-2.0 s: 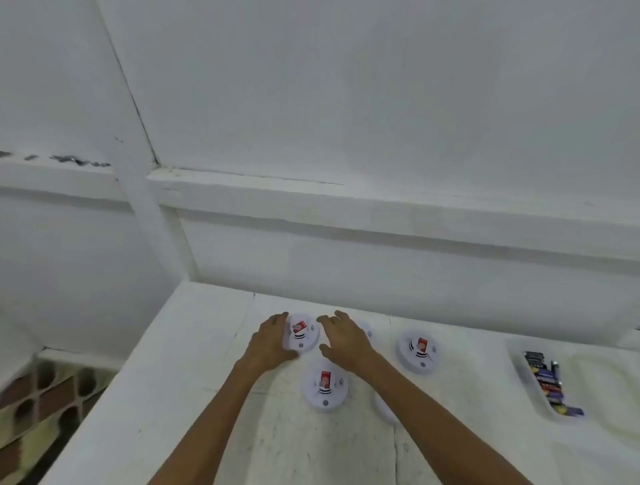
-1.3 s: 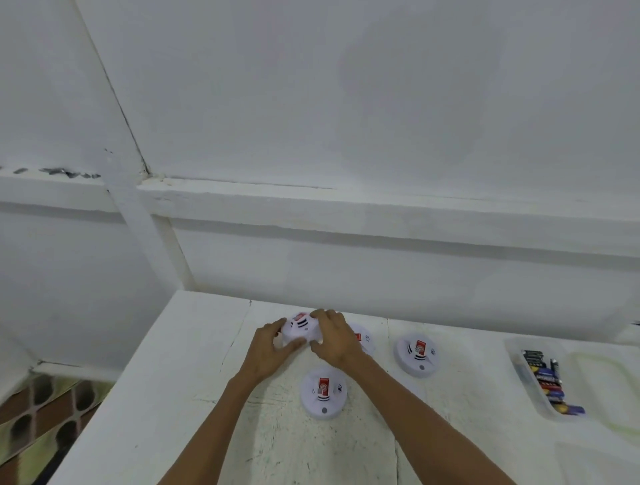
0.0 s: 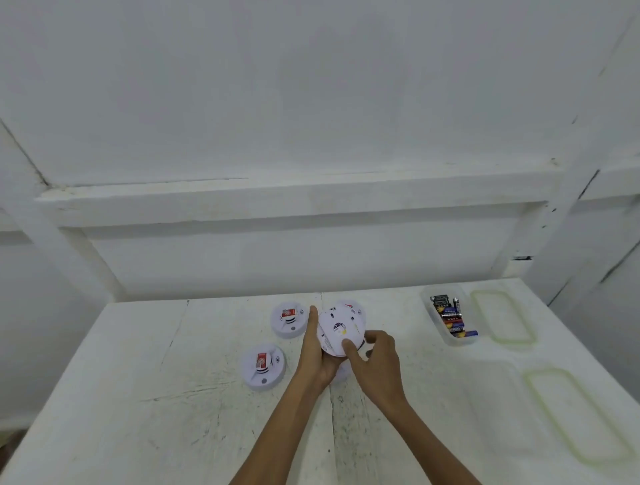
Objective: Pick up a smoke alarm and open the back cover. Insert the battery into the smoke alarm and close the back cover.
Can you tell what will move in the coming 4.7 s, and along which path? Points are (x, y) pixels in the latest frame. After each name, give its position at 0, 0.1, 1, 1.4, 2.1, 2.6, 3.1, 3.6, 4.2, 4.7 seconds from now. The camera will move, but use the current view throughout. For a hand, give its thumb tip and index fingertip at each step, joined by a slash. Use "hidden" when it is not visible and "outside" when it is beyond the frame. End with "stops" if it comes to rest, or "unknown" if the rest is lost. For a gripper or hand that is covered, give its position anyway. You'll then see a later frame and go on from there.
round white smoke alarm: (340, 331) (345, 338) (391, 359) (392, 353) (387, 354) (371, 349) (359, 347) (370, 341) (368, 339) (373, 348)
white plastic back cover: (340, 329) (346, 336) (394, 358) (396, 351) (390, 354) (409, 337) (414, 370) hidden hidden hidden
blue and yellow AA battery: hidden hidden hidden hidden hidden (366, 334) (355, 331) (369, 326) (380, 336) (385, 348)
blue and yellow AA battery: hidden hidden hidden hidden hidden (368, 340) (356, 338) (369, 332) (374, 337) (379, 348)
left hand: (316, 310)/(343, 314) (323, 315)/(349, 320) (375, 340)/(403, 346) (378, 334)/(401, 336) (368, 334)/(390, 342) (356, 330)/(378, 333) (342, 335)/(365, 330) (347, 323)/(373, 330) (368, 329)/(373, 326) (376, 334)/(383, 331)
right hand: (346, 344)/(361, 335) (352, 349)/(373, 330) (381, 371)/(406, 346) (385, 360)/(411, 336) (375, 362)/(405, 346) (396, 348)/(424, 339) (400, 378)/(426, 370) (381, 340)/(394, 324) (379, 350)/(393, 342) (387, 346)/(389, 335)

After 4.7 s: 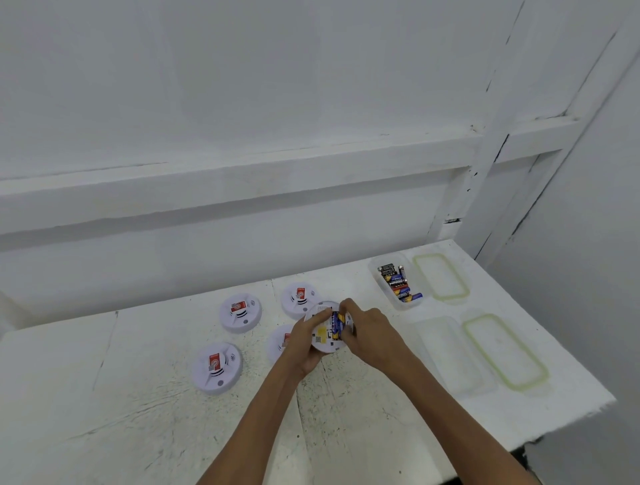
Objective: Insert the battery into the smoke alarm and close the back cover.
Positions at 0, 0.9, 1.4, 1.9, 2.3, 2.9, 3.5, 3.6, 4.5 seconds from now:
round white smoke alarm: (329, 327) (340, 309) (342, 311) (346, 313) (359, 323) (353, 326) (361, 322) (362, 321) (352, 321)
blue and yellow AA battery: (341, 325) (354, 307) (355, 307) (376, 301) (436, 337) (421, 329) stops
blue and yellow AA battery: (335, 326) (347, 307) (348, 308) (354, 310) (365, 319) (360, 322) (368, 319) (369, 321) hidden
left hand: (331, 313)/(338, 308) (342, 312)/(345, 301) (352, 322)/(346, 302) (362, 325)/(355, 303) (373, 338)/(364, 316) (369, 342)/(359, 318) (373, 334)/(365, 315) (368, 323)/(367, 314) (350, 317)/(357, 311)
right hand: (343, 323)/(343, 312) (354, 304)/(353, 291) (360, 300)/(357, 285) (375, 296)/(380, 290) (435, 328)/(444, 333) (425, 317)/(432, 315) (433, 318)/(430, 322) (412, 310)/(411, 307) (361, 336)/(362, 317)

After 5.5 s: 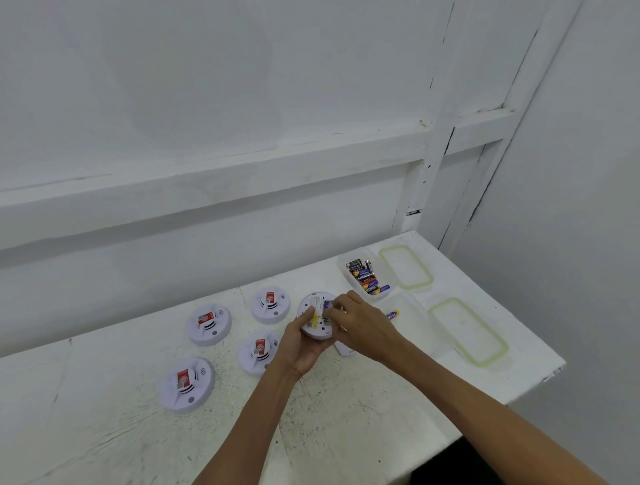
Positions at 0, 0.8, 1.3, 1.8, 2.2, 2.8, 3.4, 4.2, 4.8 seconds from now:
round white smoke alarm: (320, 315) (320, 321) (320, 324) (319, 316) (313, 304) (307, 297) (316, 294) (311, 297) (310, 300)
blue and yellow AA battery: (327, 311) (401, 320) (395, 320) stops
blue and yellow AA battery: hidden hidden hidden hidden hidden hidden (333, 274) (324, 295) (322, 299)
left hand: (317, 311)/(327, 307) (318, 318)/(325, 315) (317, 320)/(325, 318) (316, 311)/(320, 308) (309, 303)/(311, 296) (303, 296)/(306, 289) (313, 290)/(315, 283) (308, 293)/(308, 285) (306, 298)/(308, 290)
right hand: (334, 321)/(329, 313) (417, 323)/(407, 318) (409, 323)/(396, 315) (396, 301)/(389, 303) (381, 275)/(376, 274) (362, 274)/(359, 268) (337, 266)/(337, 262) (311, 325)/(321, 277) (321, 319)/(323, 292)

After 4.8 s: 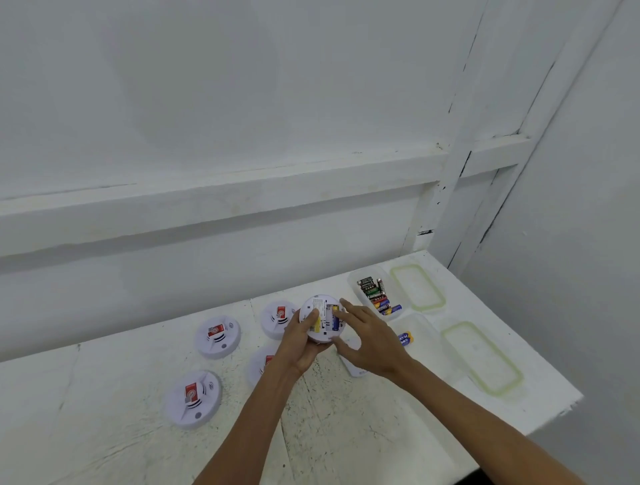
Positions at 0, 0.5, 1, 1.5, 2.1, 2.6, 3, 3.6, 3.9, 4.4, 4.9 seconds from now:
round white smoke alarm: (323, 318) (321, 320) (319, 315) (327, 310) (323, 314) (321, 317) (325, 316) (320, 318) (302, 316) (294, 314) (296, 317)
white plastic back cover: (353, 365) (353, 365) (353, 365) (353, 365) (353, 365) (353, 365) (353, 365) (353, 365) (353, 365) (347, 350) (349, 333)
blue and yellow AA battery: (336, 318) (335, 319) (331, 314) (339, 309) (337, 316) (337, 313) (338, 312) (333, 314) (315, 312) (306, 307) (310, 314)
blue and yellow AA battery: hidden hidden hidden (365, 288) (331, 304) (328, 312) (331, 314) (327, 315) (309, 313) (300, 309) (303, 315)
left hand: (319, 315)/(320, 307) (320, 319)/(321, 310) (316, 314)/(318, 305) (324, 310)/(323, 305) (320, 311)/(322, 305) (317, 314)/(319, 308) (321, 314)/(322, 306) (317, 316)/(318, 308) (308, 316)/(306, 306) (303, 316)/(300, 303) (300, 313)/(302, 306)
right hand: (334, 338)/(336, 311) (395, 302)/(389, 297) (388, 302)/(384, 296) (366, 280)/(367, 279) (333, 304)/(337, 301) (326, 329)/(329, 320) (326, 331)/(333, 299) (324, 315)/(327, 302) (338, 333)/(346, 325) (339, 368)/(354, 342) (335, 350)/(355, 323)

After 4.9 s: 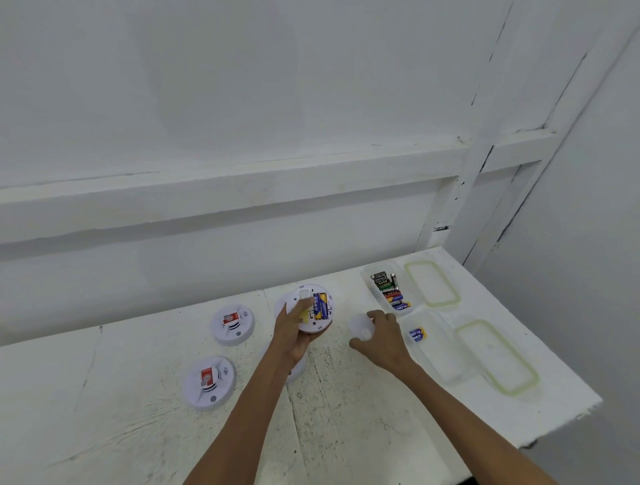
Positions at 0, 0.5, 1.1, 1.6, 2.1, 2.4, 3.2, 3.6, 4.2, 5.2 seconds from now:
round white smoke alarm: (310, 308) (314, 312) (329, 311) (333, 312) (337, 310) (342, 314) (347, 320) (341, 312) (335, 299) (343, 307)
white plastic back cover: (362, 326) (359, 300) (332, 310) (335, 308) (340, 308) (345, 311) (349, 317) (343, 309) hidden hidden
left hand: (314, 304)/(316, 297) (294, 305)/(315, 301) (302, 295)/(329, 298) (327, 314)/(332, 302) (333, 309)/(329, 290) (334, 312)/(333, 293) (338, 314)/(338, 297) (330, 310)/(329, 293) (304, 298)/(320, 297) (321, 306)/(321, 304)
right hand: (348, 342)/(369, 317) (353, 315)/(365, 286) (330, 325)/(325, 297) (354, 299)/(348, 305) (353, 303)/(349, 308) (357, 308)/(354, 310) (366, 315)/(357, 313) (358, 305)/(352, 303) (345, 310)/(345, 294) (356, 284)/(352, 294)

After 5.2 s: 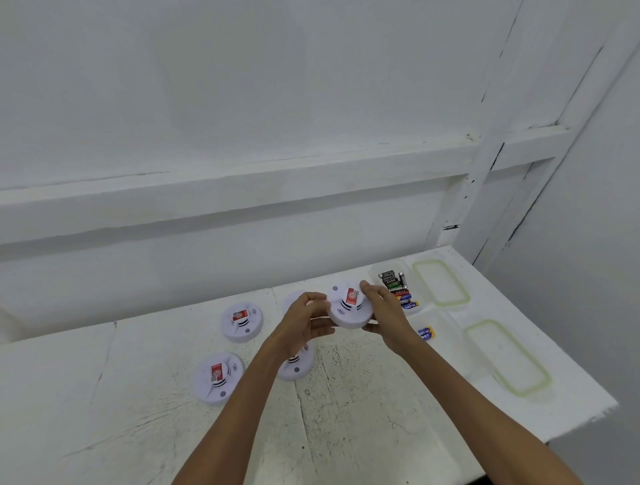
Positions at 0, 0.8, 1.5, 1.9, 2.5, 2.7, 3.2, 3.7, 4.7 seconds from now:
round white smoke alarm: (350, 305) (344, 303) (331, 303) (329, 303) (330, 303) (330, 303) (322, 300) (324, 300) (328, 305)
left hand: (329, 304)/(329, 302) (335, 313)/(329, 289) (333, 318)/(319, 296) (337, 319)/(324, 290) (337, 317)/(324, 290) (336, 317)/(323, 289) (306, 299)/(311, 282) (312, 296)/(312, 280) (315, 303)/(316, 287)
right hand: (363, 283)/(359, 293) (352, 289)/(356, 287) (344, 298)/(342, 285) (343, 296)/(340, 286) (343, 295)/(342, 284) (343, 295)/(341, 285) (336, 291)/(335, 281) (339, 293)/(338, 282) (342, 297)/(341, 287)

